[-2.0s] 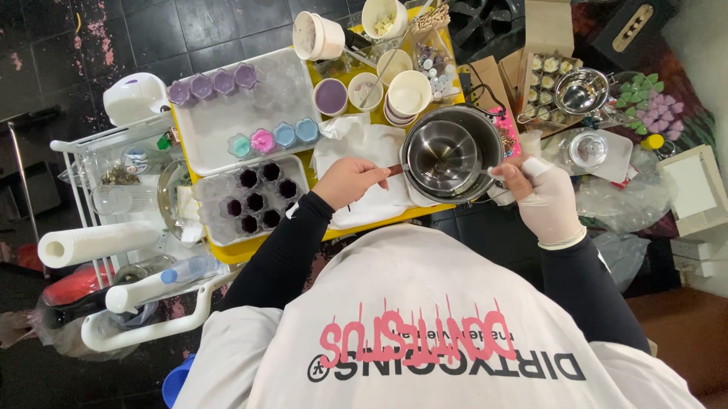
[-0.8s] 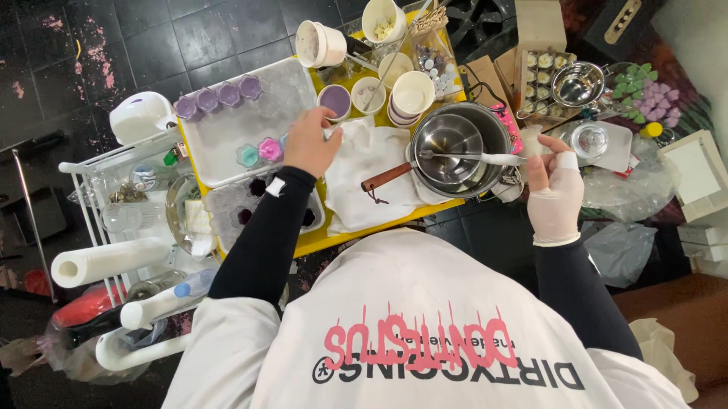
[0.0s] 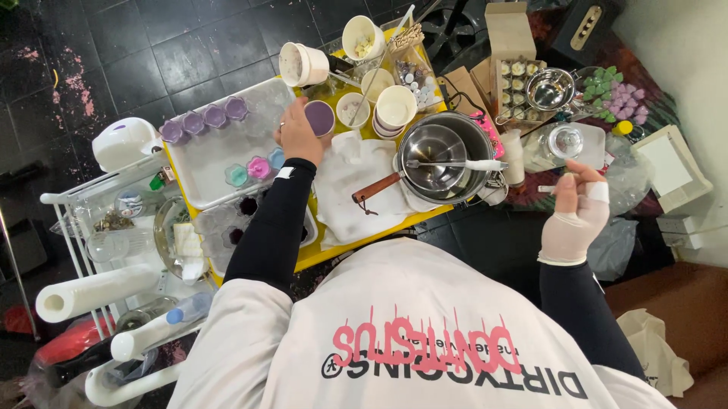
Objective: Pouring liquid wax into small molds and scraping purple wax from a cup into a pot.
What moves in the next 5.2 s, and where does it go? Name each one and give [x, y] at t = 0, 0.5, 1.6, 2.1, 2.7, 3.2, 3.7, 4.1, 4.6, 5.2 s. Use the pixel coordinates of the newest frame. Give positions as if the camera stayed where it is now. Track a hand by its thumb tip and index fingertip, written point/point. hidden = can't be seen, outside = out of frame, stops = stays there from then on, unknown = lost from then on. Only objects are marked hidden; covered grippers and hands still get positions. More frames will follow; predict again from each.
paper cup with purple wax: [318, 118] [311, 165] [369, 255] [370, 258] [371, 256] [375, 255] [375, 264] [374, 256] [376, 255] [383, 253]
left hand: [333, 135]/[305, 101] [327, 176]/[283, 133] [401, 256]/[364, 191] [403, 262]/[369, 201] [395, 248]/[375, 200] [406, 258]/[388, 203] [393, 278]/[364, 190] [408, 253]/[363, 184] [405, 263]/[378, 196] [402, 255]/[393, 200]
right hand: [568, 177]/[571, 164] [506, 180]/[504, 175] [370, 271]/[361, 216] [370, 267]/[368, 223] [371, 273]/[370, 223] [374, 273]/[370, 225] [383, 286]/[357, 209] [378, 283]/[365, 206] [375, 276]/[373, 217] [377, 269]/[375, 213]

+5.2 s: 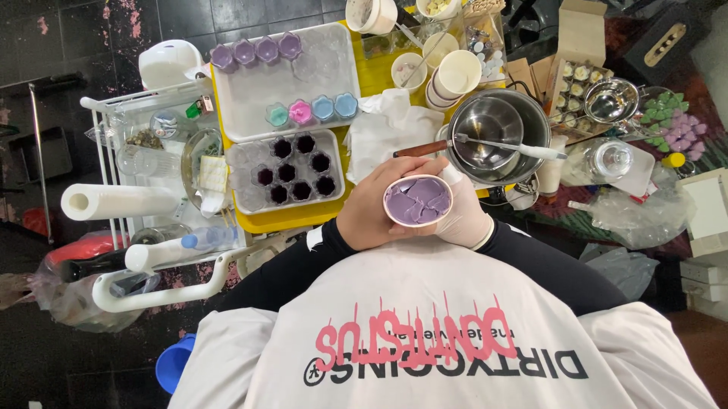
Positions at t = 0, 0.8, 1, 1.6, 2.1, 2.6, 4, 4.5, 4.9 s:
paper cup with purple wax: [417, 201] [420, 203] [420, 200] [422, 200] [421, 200] [465, 176] [475, 140] [471, 134] [470, 128]
left hand: [426, 220]/[433, 161] [425, 240]/[408, 138] [433, 227]/[417, 143] [427, 221]/[429, 149] [431, 231]/[426, 144] [444, 212]/[440, 128] [420, 172]/[421, 131] [410, 168]/[426, 147] [404, 164]/[419, 145]
right hand: [396, 229]/[407, 174] [403, 244]/[407, 177] [397, 234]/[409, 176] [397, 236]/[418, 176] [410, 234]/[409, 171] [435, 206]/[469, 150] [472, 166]/[484, 121] [467, 157]/[485, 115] [466, 155]/[479, 108]

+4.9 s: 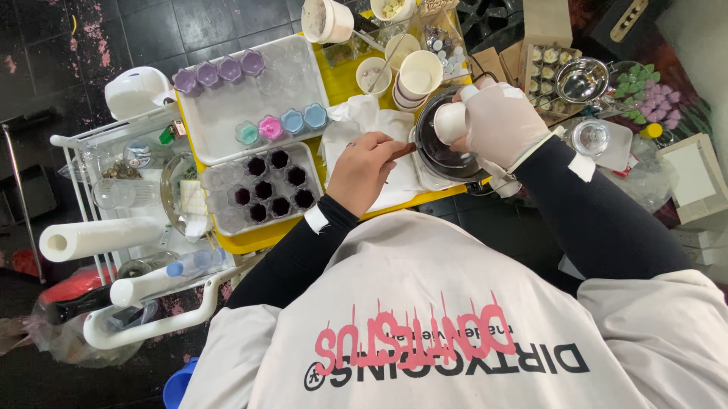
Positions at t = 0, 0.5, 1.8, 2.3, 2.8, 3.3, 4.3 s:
small steel pot with wooden handle: [450, 133] [448, 134] [452, 140] [453, 139] [466, 130] stops
left hand: [391, 166]/[404, 145] [388, 161]/[397, 148] [388, 154]/[396, 142] [387, 156]/[397, 138] [443, 163]/[438, 87] [454, 152]/[444, 76] [450, 144]/[450, 85]
right hand: [452, 150]/[460, 102] [455, 157]/[454, 109] [446, 153]/[442, 130] [460, 149]/[445, 122] [451, 158]/[440, 108] [448, 155]/[441, 97] [443, 155]/[451, 97]

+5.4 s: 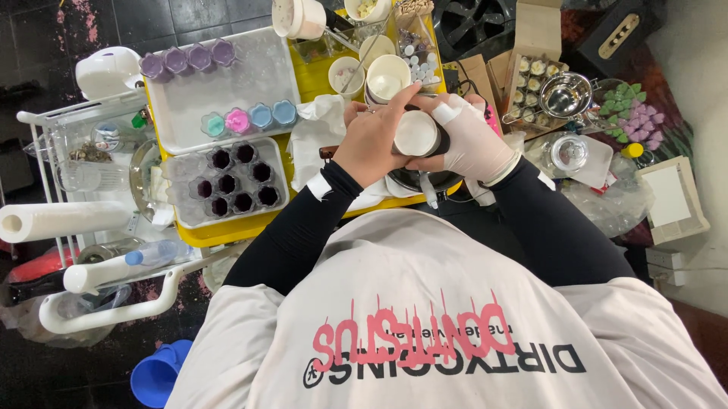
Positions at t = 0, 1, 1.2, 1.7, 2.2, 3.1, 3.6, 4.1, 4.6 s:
paper cup with purple wax: [417, 134] [421, 132] [419, 132] [418, 135] [418, 136] [425, 126] [450, 108] [473, 100] [442, 168]
left hand: [416, 156]/[414, 83] [395, 172]/[382, 80] [396, 173]/[382, 83] [393, 175]/[385, 91] [396, 175]/[390, 91] [396, 170]/[395, 89] [397, 173]/[389, 91] [402, 172]/[392, 95] [446, 187]/[440, 132]
right hand: [411, 172]/[411, 104] [413, 160]/[419, 114] [409, 156]/[408, 118] [405, 156]/[415, 123] [408, 157]/[411, 122] [424, 142]/[419, 104] [464, 87]/[447, 81] [490, 84]/[466, 74] [453, 124]/[414, 113]

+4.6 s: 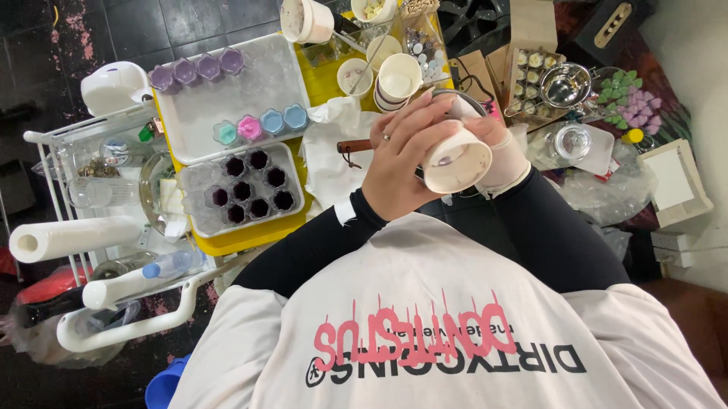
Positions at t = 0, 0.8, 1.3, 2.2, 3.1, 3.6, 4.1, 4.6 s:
paper cup with purple wax: [456, 162] [365, 171] [352, 149] [340, 137] [300, 112] [267, 10] outside outside
metal spoon with white handle: [435, 171] [435, 171] [429, 162] [462, 131] [468, 136] [454, 128] [434, 132] [434, 131]
left hand: [460, 182]/[453, 126] [381, 180]/[359, 141] [376, 183]/[334, 128] [367, 157]/[325, 112] [337, 133]/[288, 80] [292, 27]/outside outside outside
right hand: [466, 119]/[425, 110] [448, 169]/[450, 167] [434, 214]/[424, 180] [470, 131]/[474, 123] [472, 135]/[474, 129] [457, 128]/[460, 124] [449, 132]/[452, 126] [446, 130]/[448, 124]

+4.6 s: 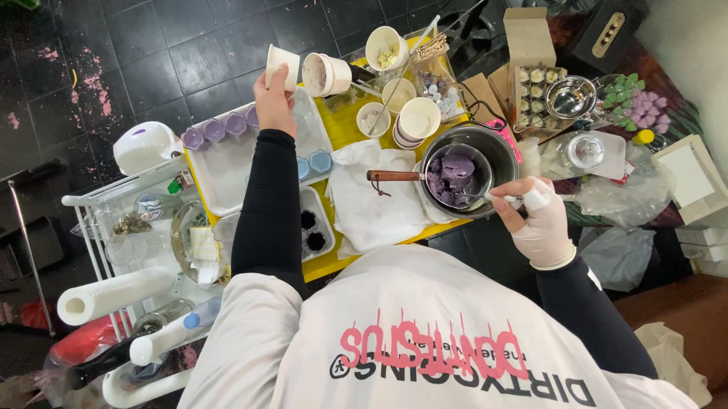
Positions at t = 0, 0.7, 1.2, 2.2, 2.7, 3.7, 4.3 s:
paper cup with purple wax: [282, 67] [292, 75] [274, 76] [308, 80] stops
metal spoon with white handle: [478, 197] [475, 198] [475, 199] [478, 198] [497, 188] [503, 176] [519, 181]
left hand: [282, 68]/[275, 67] [291, 78]/[279, 71] [280, 81]/[263, 72] [319, 116]/[271, 100] [410, 198]/[405, 169] [426, 201]/[423, 192] [424, 199]/[421, 191]
right hand: [494, 199]/[496, 194] [490, 200]/[493, 195] [490, 202]/[493, 197] [497, 201]/[501, 199] [507, 194]/[512, 193] [528, 159]/[531, 152] [554, 162]/[566, 156]

